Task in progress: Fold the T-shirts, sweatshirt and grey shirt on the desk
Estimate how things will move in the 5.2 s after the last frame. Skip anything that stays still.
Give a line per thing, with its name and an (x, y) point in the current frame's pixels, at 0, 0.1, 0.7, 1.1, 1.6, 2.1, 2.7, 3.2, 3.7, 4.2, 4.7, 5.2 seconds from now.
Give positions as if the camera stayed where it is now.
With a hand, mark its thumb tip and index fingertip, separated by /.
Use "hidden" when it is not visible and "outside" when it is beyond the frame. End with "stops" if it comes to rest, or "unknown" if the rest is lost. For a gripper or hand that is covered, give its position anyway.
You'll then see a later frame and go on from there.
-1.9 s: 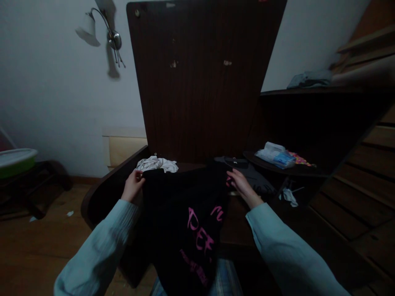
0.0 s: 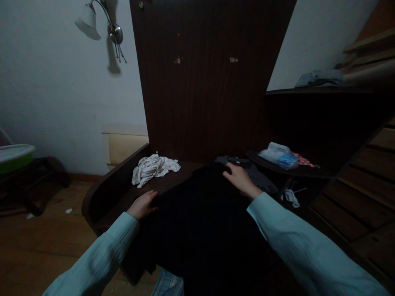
black T-shirt with pink lettering: (201, 224) (207, 220) (201, 233) (197, 224) (201, 224) (206, 227) (201, 226) (201, 228) (198, 232) (196, 235) (200, 238) (203, 238)
left hand: (155, 209)/(159, 198) (155, 209)/(158, 199) (151, 211)/(156, 204) (158, 180)/(159, 171) (159, 218)/(159, 209) (163, 210)/(154, 200) (165, 203)/(153, 195) (174, 218)/(168, 205) (170, 205)/(162, 199) (155, 221)/(158, 205) (178, 197)/(172, 186) (180, 200)/(173, 187)
right hand: (225, 172)/(223, 170) (235, 166)/(235, 163) (208, 184)/(206, 174) (216, 167)/(213, 159) (217, 233)/(225, 240) (268, 230)/(274, 237) (233, 225)/(231, 228) (242, 222)/(238, 221) (222, 229)/(220, 229) (232, 215)/(228, 210) (243, 209)/(243, 209) (264, 186)/(259, 181)

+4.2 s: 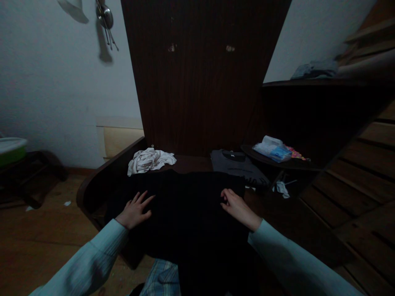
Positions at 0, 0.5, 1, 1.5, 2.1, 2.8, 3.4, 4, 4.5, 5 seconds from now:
black T-shirt with pink lettering: (188, 224) (192, 226) (195, 226) (188, 224) (190, 210) (189, 209) (190, 215) stops
left hand: (149, 211)/(153, 196) (172, 189)/(167, 178) (174, 191)/(168, 179) (147, 179)/(148, 171) (153, 161)/(155, 159) (172, 185)/(169, 177) (124, 188)/(122, 186) (109, 167)/(116, 164) (130, 185)/(125, 175) (123, 169)/(121, 167)
right hand: (223, 205)/(220, 200) (234, 199)/(234, 199) (253, 178)/(249, 173) (212, 175)/(211, 174) (223, 159)/(219, 160) (181, 185)/(182, 177) (180, 188)/(182, 180) (182, 187)/(184, 179) stops

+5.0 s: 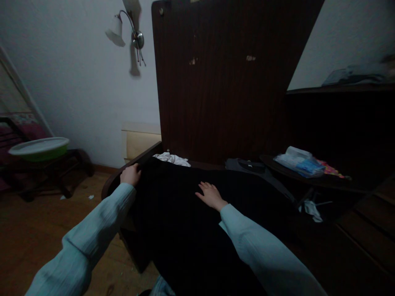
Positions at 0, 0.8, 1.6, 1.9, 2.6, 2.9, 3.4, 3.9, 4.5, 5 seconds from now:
left hand: (141, 170)/(140, 168) (146, 167)/(149, 165) (146, 206)/(137, 213) (138, 201)/(135, 205) (137, 199)/(135, 199) (136, 197)/(134, 198) (138, 197)/(135, 198) (136, 192)/(136, 195) (137, 184)/(135, 183) (145, 185)/(142, 183)
right hand: (196, 193)/(198, 186) (185, 199)/(184, 189) (260, 224)/(267, 233) (265, 220)/(269, 224) (270, 226)/(274, 231) (277, 225)/(282, 224) (289, 223)/(287, 217) (289, 211)/(289, 210) (292, 200)/(287, 199) (281, 201)/(282, 202)

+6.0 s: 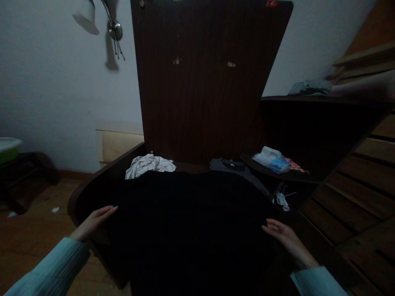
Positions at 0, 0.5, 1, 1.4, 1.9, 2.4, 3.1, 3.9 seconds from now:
black T-shirt with pink lettering: (193, 232) (193, 232) (194, 232) (190, 232) (187, 232) (184, 233) (183, 232) (186, 231)
right hand: (262, 226)/(263, 222) (280, 227)/(278, 221) (279, 239)/(279, 239) (218, 202)/(215, 200) (190, 196)/(195, 189) (186, 195)/(193, 185) stops

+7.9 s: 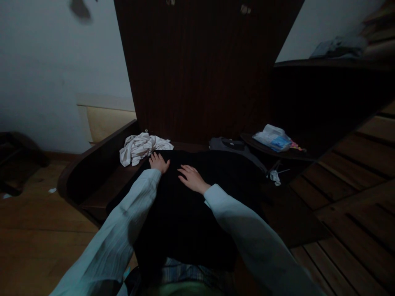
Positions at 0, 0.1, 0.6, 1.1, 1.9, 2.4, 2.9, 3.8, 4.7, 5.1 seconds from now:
black T-shirt with pink lettering: (185, 207) (185, 207) (194, 206) (193, 207) (195, 207) (190, 208) (194, 208) (203, 210) (184, 209) (184, 208)
left hand: (168, 161)/(158, 155) (167, 162)/(158, 156) (166, 162)/(160, 157) (166, 162)/(160, 158) (166, 163)/(160, 158) (166, 163)/(160, 158) (209, 155)/(204, 166) (224, 158)/(223, 150) (136, 178)/(129, 176) (139, 181)/(133, 179)
right hand: (179, 178)/(177, 172) (180, 179)/(177, 172) (249, 161)/(251, 158) (248, 167)/(252, 168) (268, 154)/(274, 152) (236, 159)/(232, 157) (253, 208)/(245, 192) (256, 207)/(245, 201) (186, 184)/(183, 186) (166, 171)/(165, 175)

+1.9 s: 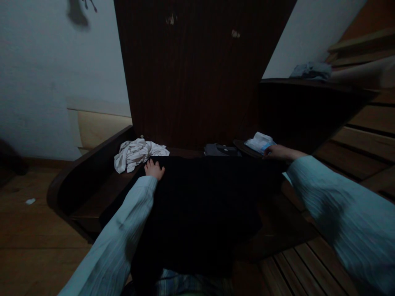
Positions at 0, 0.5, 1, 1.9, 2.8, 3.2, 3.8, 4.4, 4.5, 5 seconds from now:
black T-shirt with pink lettering: (191, 212) (187, 213) (191, 213) (200, 214) (181, 215) (180, 213) (189, 214) (187, 220) (187, 220) (195, 215)
left hand: (163, 167)/(156, 163) (162, 168)/(156, 163) (205, 160)/(200, 170) (219, 162)/(218, 155) (132, 184)/(125, 182) (135, 187)/(129, 185) (170, 195)/(170, 189) (138, 238)/(135, 229) (135, 241)/(135, 232) (181, 239)/(190, 222)
right hand: (259, 158)/(264, 157) (231, 163)/(227, 161) (248, 210)/(240, 195) (250, 208)/(240, 204) (184, 188)/(181, 191) (163, 176)/(162, 180) (164, 176)/(168, 176) (164, 177)/(167, 176) (164, 177)/(167, 176) (176, 165)/(177, 166)

